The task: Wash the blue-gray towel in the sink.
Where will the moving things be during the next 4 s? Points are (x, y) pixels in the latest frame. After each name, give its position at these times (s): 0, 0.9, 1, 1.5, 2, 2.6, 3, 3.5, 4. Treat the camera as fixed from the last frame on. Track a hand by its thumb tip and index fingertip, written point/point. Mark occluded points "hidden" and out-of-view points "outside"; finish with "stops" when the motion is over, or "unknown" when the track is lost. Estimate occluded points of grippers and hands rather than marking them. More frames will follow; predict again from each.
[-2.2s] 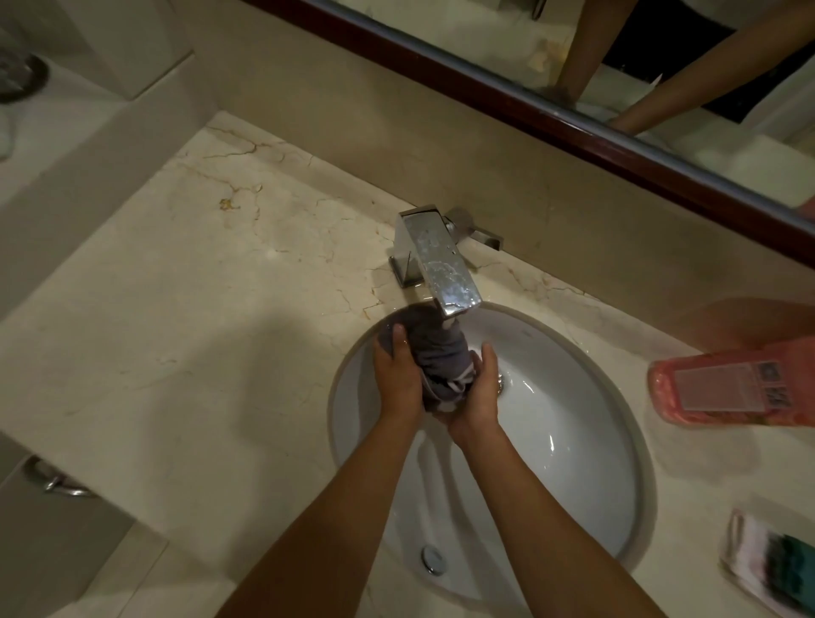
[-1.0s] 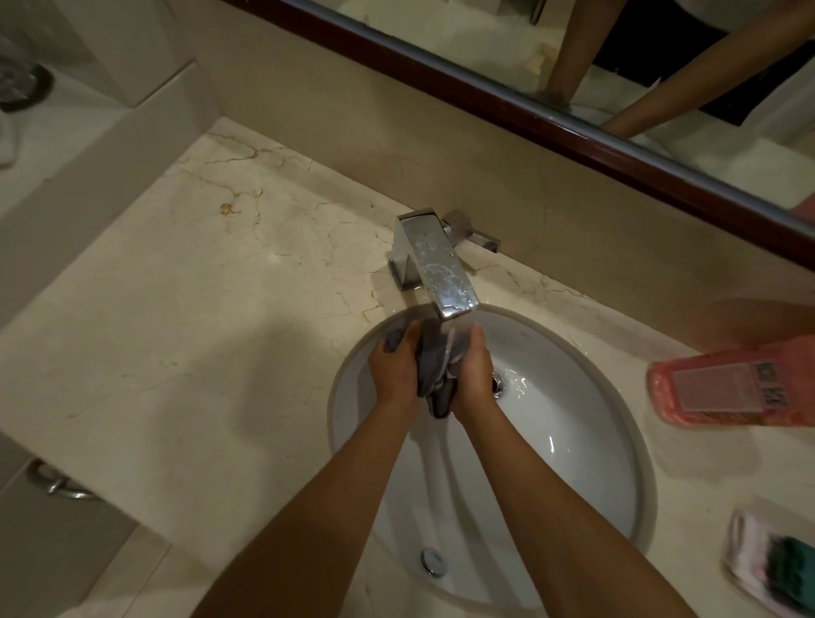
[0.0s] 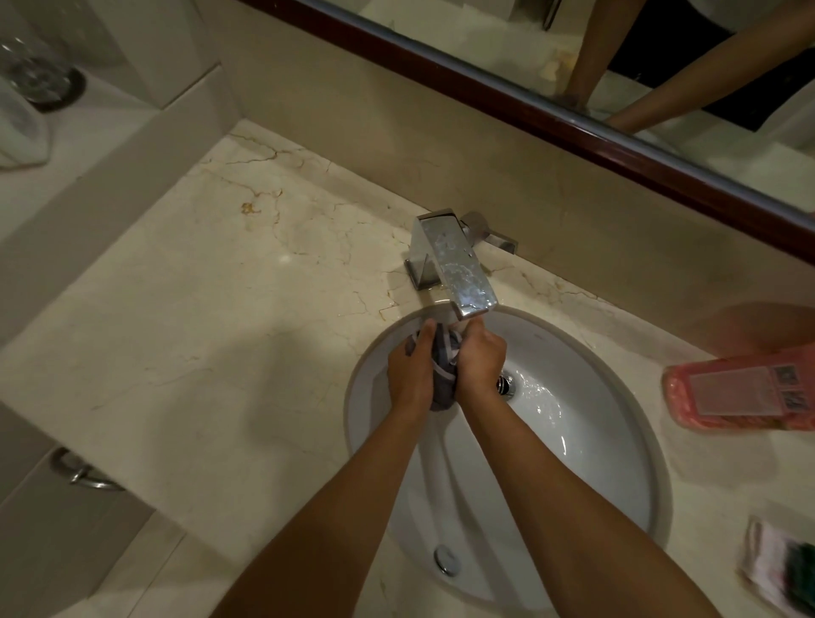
blue-gray towel: (443, 364) (451, 360) (446, 361) (452, 356) (448, 363) (460, 365) (469, 385) (473, 391) (561, 404)
left hand: (429, 324)/(442, 339) (414, 323)/(425, 326) (411, 330)/(419, 325) (430, 324)/(440, 337) (418, 334)/(431, 331) (435, 331)/(443, 346) (431, 326)/(444, 342) (430, 332)/(453, 352) (510, 313)/(546, 348)
right hand: (471, 320)/(453, 339) (468, 325)/(442, 332) (464, 325)/(448, 333) (479, 327)/(457, 332) (462, 335)/(446, 335) (499, 328)/(476, 324) (537, 263)/(510, 247) (526, 271)/(497, 255) (595, 356)/(545, 340)

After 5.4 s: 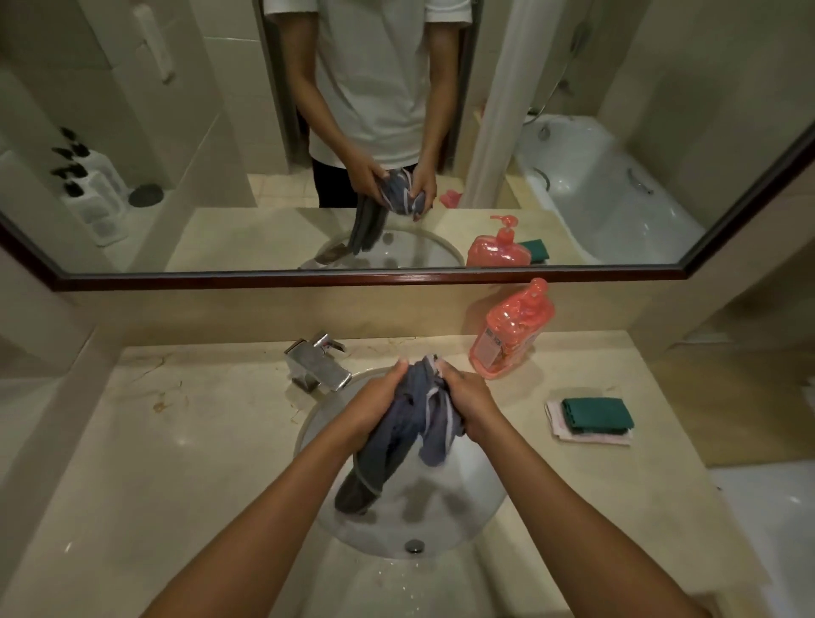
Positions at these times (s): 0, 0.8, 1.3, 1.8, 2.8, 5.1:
blue-gray towel: (407, 423) (397, 395) (415, 410) (441, 406) (506, 341) (406, 374)
left hand: (410, 360)/(430, 385) (398, 342)/(412, 349) (420, 332)/(430, 359) (464, 363)/(475, 388) (468, 299)/(510, 307) (410, 294)/(438, 331)
right hand: (434, 359)/(429, 382) (424, 371)/(400, 383) (443, 359)/(430, 367) (451, 312)/(448, 328) (537, 270)/(525, 278) (442, 297)/(423, 313)

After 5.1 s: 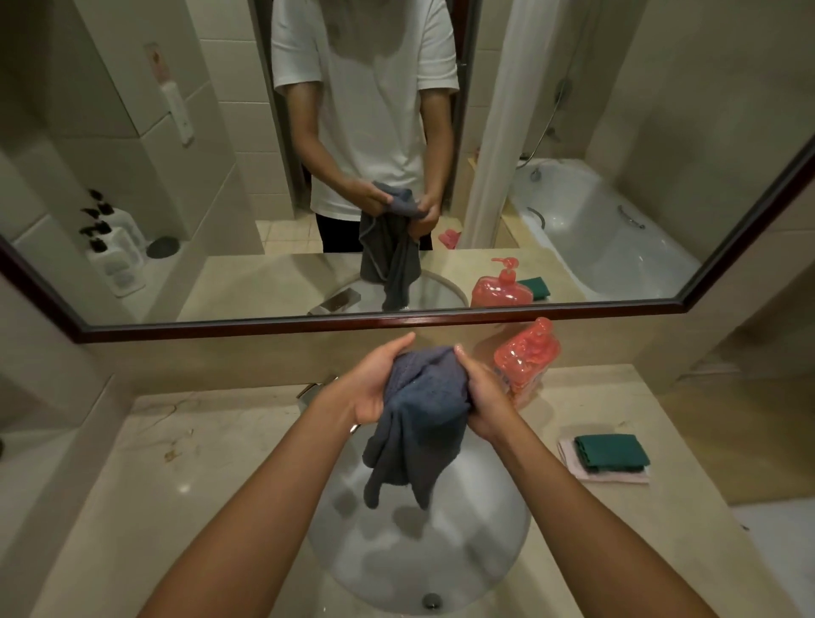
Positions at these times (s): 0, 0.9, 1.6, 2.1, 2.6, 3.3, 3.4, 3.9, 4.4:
blue-gray towel: (420, 418) (432, 454) (464, 450) (463, 434) (466, 438) (456, 446) (454, 449) (459, 453) (453, 445)
left hand: (421, 340)/(450, 375) (414, 356)/(444, 379) (447, 364)/(474, 383) (436, 356)/(459, 377) (446, 341)/(468, 374) (437, 345)/(453, 376) (438, 348)/(455, 379) (437, 358)/(456, 384) (438, 352)/(459, 378)
right hand: (452, 342)/(433, 357) (444, 361)/(424, 380) (460, 359)/(453, 376) (469, 362)/(454, 375) (471, 341)/(467, 361) (462, 355)/(448, 377) stops

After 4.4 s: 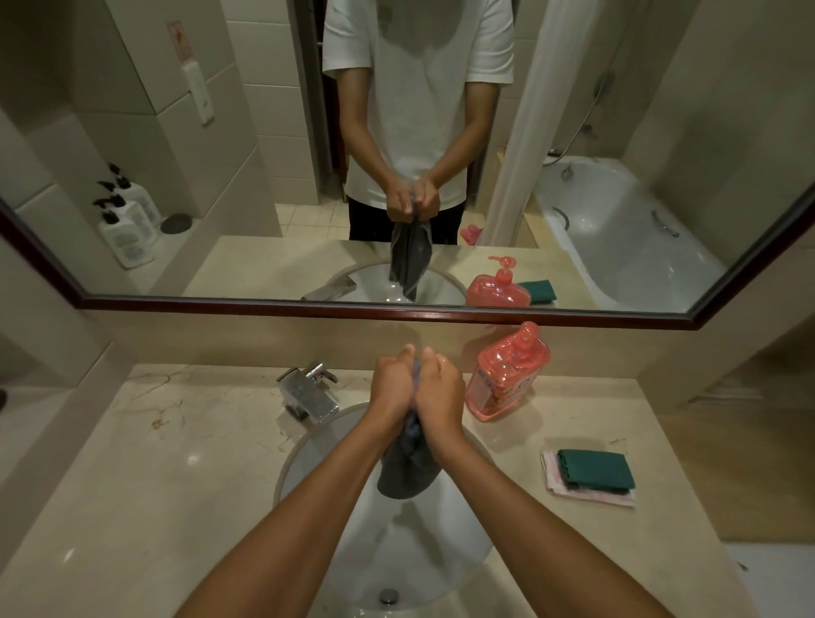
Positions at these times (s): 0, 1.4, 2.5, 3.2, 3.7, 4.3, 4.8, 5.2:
blue-gray towel: (410, 443) (433, 403) (412, 448) (413, 451) (422, 449) (418, 449) (428, 451) (431, 452)
left hand: (408, 347)/(424, 375) (413, 380)/(433, 391) (395, 339)/(410, 362) (405, 344)/(418, 374) (421, 345)/(433, 378) (407, 334)/(422, 367) (426, 341)/(441, 376) (421, 331)/(436, 366)
right hand: (430, 349)/(415, 370) (464, 304)/(452, 307) (414, 350)/(393, 381) (427, 356)/(403, 387) (446, 341)/(427, 369) (429, 354)/(409, 388) (449, 339)/(428, 362) (445, 340)/(426, 369)

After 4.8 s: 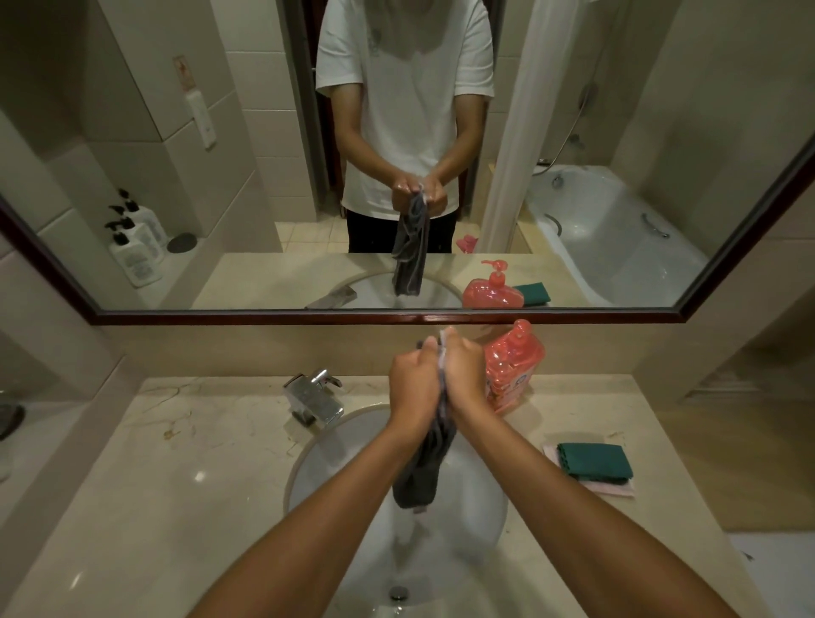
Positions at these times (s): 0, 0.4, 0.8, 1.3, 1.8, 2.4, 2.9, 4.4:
blue-gray towel: (429, 440) (432, 440) (426, 435) (430, 435) (424, 429) (426, 427) (417, 430) (414, 415)
left hand: (424, 337)/(439, 369) (418, 329)/(434, 359) (412, 328)/(432, 358) (421, 333)/(436, 363) (413, 324)/(429, 353) (421, 327)/(434, 363) (409, 317)/(417, 356) (381, 307)/(406, 350)
right hand: (445, 335)/(426, 357) (441, 336)/(424, 362) (433, 347)/(415, 374) (437, 331)/(423, 352) (428, 339)/(411, 362) (436, 326)/(423, 347) (426, 342)/(410, 368) (410, 343)/(406, 343)

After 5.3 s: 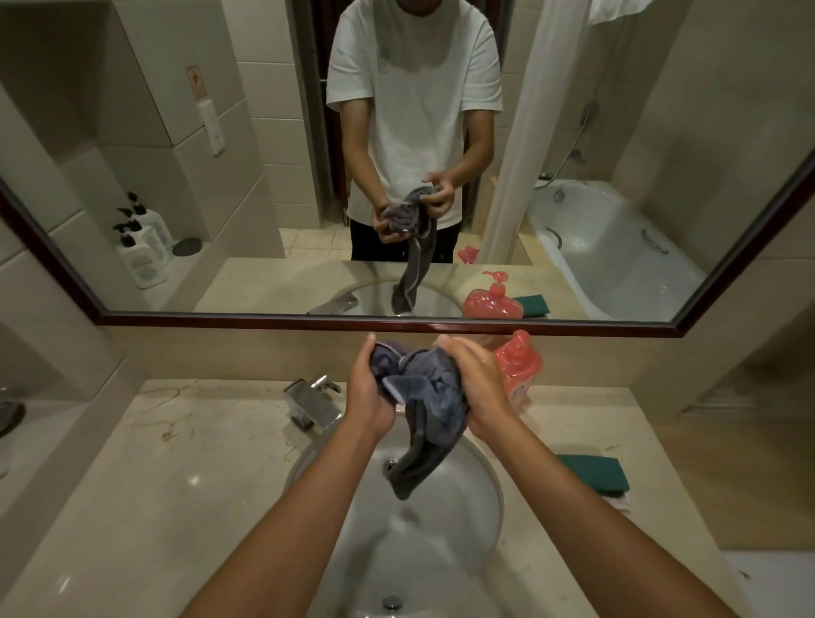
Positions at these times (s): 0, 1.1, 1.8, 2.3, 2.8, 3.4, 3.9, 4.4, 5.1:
blue-gray towel: (425, 401) (420, 433) (426, 405) (424, 429) (420, 438) (419, 428) (424, 432) stops
left hand: (383, 331)/(413, 349) (406, 342)/(415, 365) (437, 363)/(415, 354) (413, 348)/(415, 350) (422, 335)/(440, 368) (405, 331)/(429, 347) (408, 336)/(421, 357) (415, 337)/(427, 362) (407, 333)/(416, 360)
right hand: (435, 340)/(429, 348) (430, 348)/(422, 377) (467, 335)/(447, 357) (438, 337)/(415, 353) (440, 335)/(427, 364) (446, 323)/(430, 346) (445, 334)/(429, 354) (451, 336)/(432, 350) (441, 350)/(418, 364)

